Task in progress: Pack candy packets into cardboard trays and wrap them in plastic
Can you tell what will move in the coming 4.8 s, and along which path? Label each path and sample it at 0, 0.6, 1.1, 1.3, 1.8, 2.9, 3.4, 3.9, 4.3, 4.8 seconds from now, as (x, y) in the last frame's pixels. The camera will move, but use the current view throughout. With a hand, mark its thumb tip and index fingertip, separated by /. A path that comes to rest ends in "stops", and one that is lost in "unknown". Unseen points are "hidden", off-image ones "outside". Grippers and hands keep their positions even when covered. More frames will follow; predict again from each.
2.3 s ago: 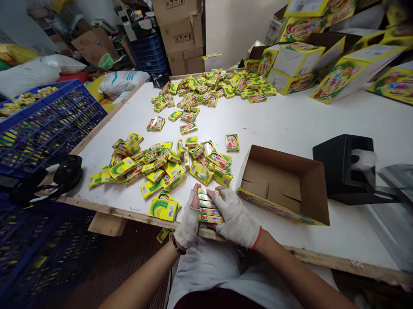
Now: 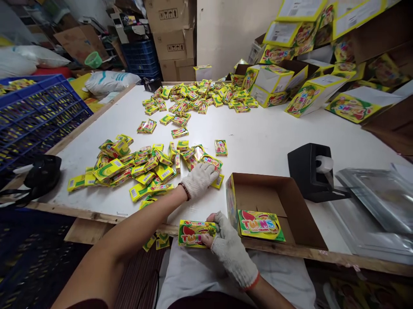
stack of yellow candy packets: (197, 233) (196, 213) (210, 205) (201, 209) (200, 205) (188, 216) (192, 209) (189, 207) (182, 207) (268, 190)
left hand: (210, 179)/(217, 173) (209, 170)/(211, 170) (198, 188)/(204, 187) (175, 192)/(179, 188) (170, 198)/(177, 195) (190, 191)/(177, 201) (157, 203)/(160, 194) (188, 189)/(188, 195) (177, 179)/(180, 177) (239, 227)/(242, 214)
right hand: (201, 238)/(208, 224) (207, 223)/(198, 206) (209, 212)/(211, 205) (204, 218)/(206, 206) (207, 198)/(197, 197) (188, 225)/(193, 206) (187, 214)/(194, 193) (187, 222)/(196, 186) (185, 220)/(186, 191) (258, 195)/(255, 179)

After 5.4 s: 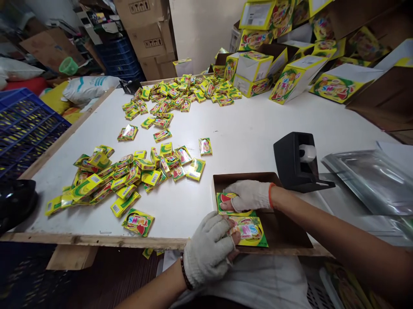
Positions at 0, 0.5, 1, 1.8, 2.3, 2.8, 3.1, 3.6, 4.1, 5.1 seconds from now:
stack of yellow candy packets: hidden hidden (208, 160) (225, 156) (214, 163) (217, 160) (217, 161) (214, 157) (214, 157) (221, 163)
left hand: (233, 253)/(244, 240) (200, 171)/(198, 167) (192, 153)/(198, 162) (212, 147)/(206, 143) (187, 161)/(184, 157) (205, 154)/(208, 152) (188, 163)/(185, 142) (186, 163)/(192, 155) (199, 146)/(193, 136) (221, 169)/(214, 157)
right hand: (222, 208)/(231, 207) (220, 197)/(218, 191) (215, 159)/(209, 157) (219, 158)/(231, 155) (229, 157)/(223, 151) (207, 148)/(203, 146) (221, 151)/(214, 152) (214, 136)/(214, 125) (209, 152)/(207, 133) (223, 170)/(215, 159)

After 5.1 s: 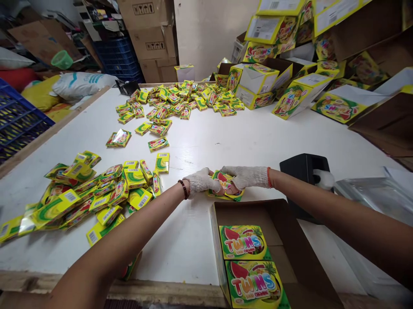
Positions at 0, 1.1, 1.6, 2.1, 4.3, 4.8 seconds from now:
stack of yellow candy packets: (225, 185) hidden (257, 225) (253, 213) (228, 205) (228, 205)
small bunch of yellow candy packets: (131, 266) (131, 266) (131, 266) (131, 266) (104, 288) outside
left hand: (225, 193)/(216, 175) (241, 238)/(244, 224) (264, 288)/(259, 256) (266, 290)/(258, 261) (106, 261)/(116, 252) (145, 212)/(145, 204)

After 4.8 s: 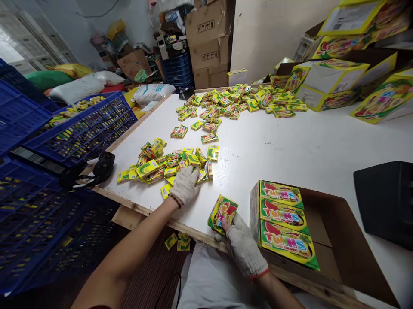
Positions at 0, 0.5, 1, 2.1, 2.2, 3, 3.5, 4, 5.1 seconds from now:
small bunch of yellow candy packets: (223, 215) (218, 205) (204, 221) (353, 269) (348, 269) (315, 261) (329, 267) stops
small bunch of yellow candy packets: hidden hidden hidden hidden hidden hidden (210, 164) (290, 211) (326, 239)
left hand: (200, 184)/(200, 179) (208, 207)/(208, 205) (204, 202)/(207, 206) (293, 274)/(306, 260) (289, 270)/(305, 260) (284, 262)/(305, 259) (215, 170)/(208, 159) (246, 197)/(251, 182) (274, 201)/(277, 175)

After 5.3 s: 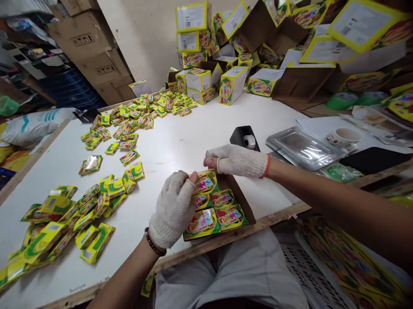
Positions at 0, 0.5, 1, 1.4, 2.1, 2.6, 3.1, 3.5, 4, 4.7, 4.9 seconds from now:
small bunch of yellow candy packets: (204, 182) (220, 175) (214, 185) (213, 184) (215, 188) (212, 187) (212, 187) hidden hidden hidden hidden
small bunch of yellow candy packets: hidden hidden hidden hidden hidden (129, 180) (181, 180) (216, 186) (219, 199) stops
small bunch of yellow candy packets: hidden hidden hidden hidden hidden hidden hidden (134, 179) (189, 180) (208, 167) (202, 174)
left hand: (190, 194)/(200, 172) (202, 200)/(196, 184) (203, 201)/(195, 185) (204, 201)/(195, 184) (205, 202)/(197, 184) (126, 189)/(129, 190) (130, 189)/(118, 187) (136, 181)/(139, 177) (173, 177)/(193, 180) (205, 188)/(198, 178) (203, 184)/(199, 190)
right hand: (207, 166)/(205, 171) (227, 170)/(221, 169) (218, 181)/(217, 180) (213, 181)/(213, 182) (215, 195)/(207, 189) (217, 181)/(208, 185) (188, 175)/(176, 176) (225, 186)/(220, 186) (218, 196)/(210, 189) (211, 168)/(207, 159) (215, 169)/(201, 151)

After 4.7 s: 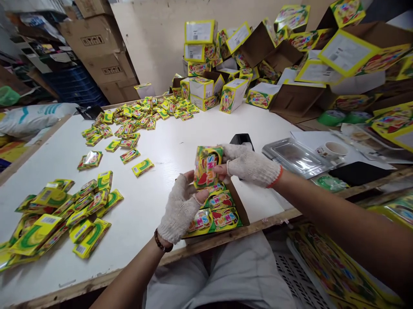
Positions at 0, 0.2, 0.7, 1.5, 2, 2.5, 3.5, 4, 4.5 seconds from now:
small bunch of yellow candy packets: (209, 167) (203, 173) (217, 180) (211, 185) stops
yellow candy packet: (143, 167) (143, 167) (143, 167) (143, 167) (143, 167) (143, 167) (219, 182) (216, 200) (219, 201)
small bunch of yellow candy packets: hidden hidden hidden hidden hidden hidden hidden (112, 190) (154, 171)
left hand: (204, 186)/(198, 178) (202, 183)/(199, 189) (204, 205)/(194, 185) (204, 206)/(194, 186) (206, 208)/(194, 186) (197, 200)/(191, 183) (136, 192)/(136, 187) (106, 191)/(104, 195) (140, 174)/(145, 171)
right hand: (211, 169)/(207, 160) (215, 170)/(202, 152) (224, 176)/(219, 175) (209, 183)/(209, 181) (216, 188)/(209, 184) (216, 190)/(208, 188) (214, 188)/(205, 182) (225, 211)/(223, 212) (219, 205)/(212, 199)

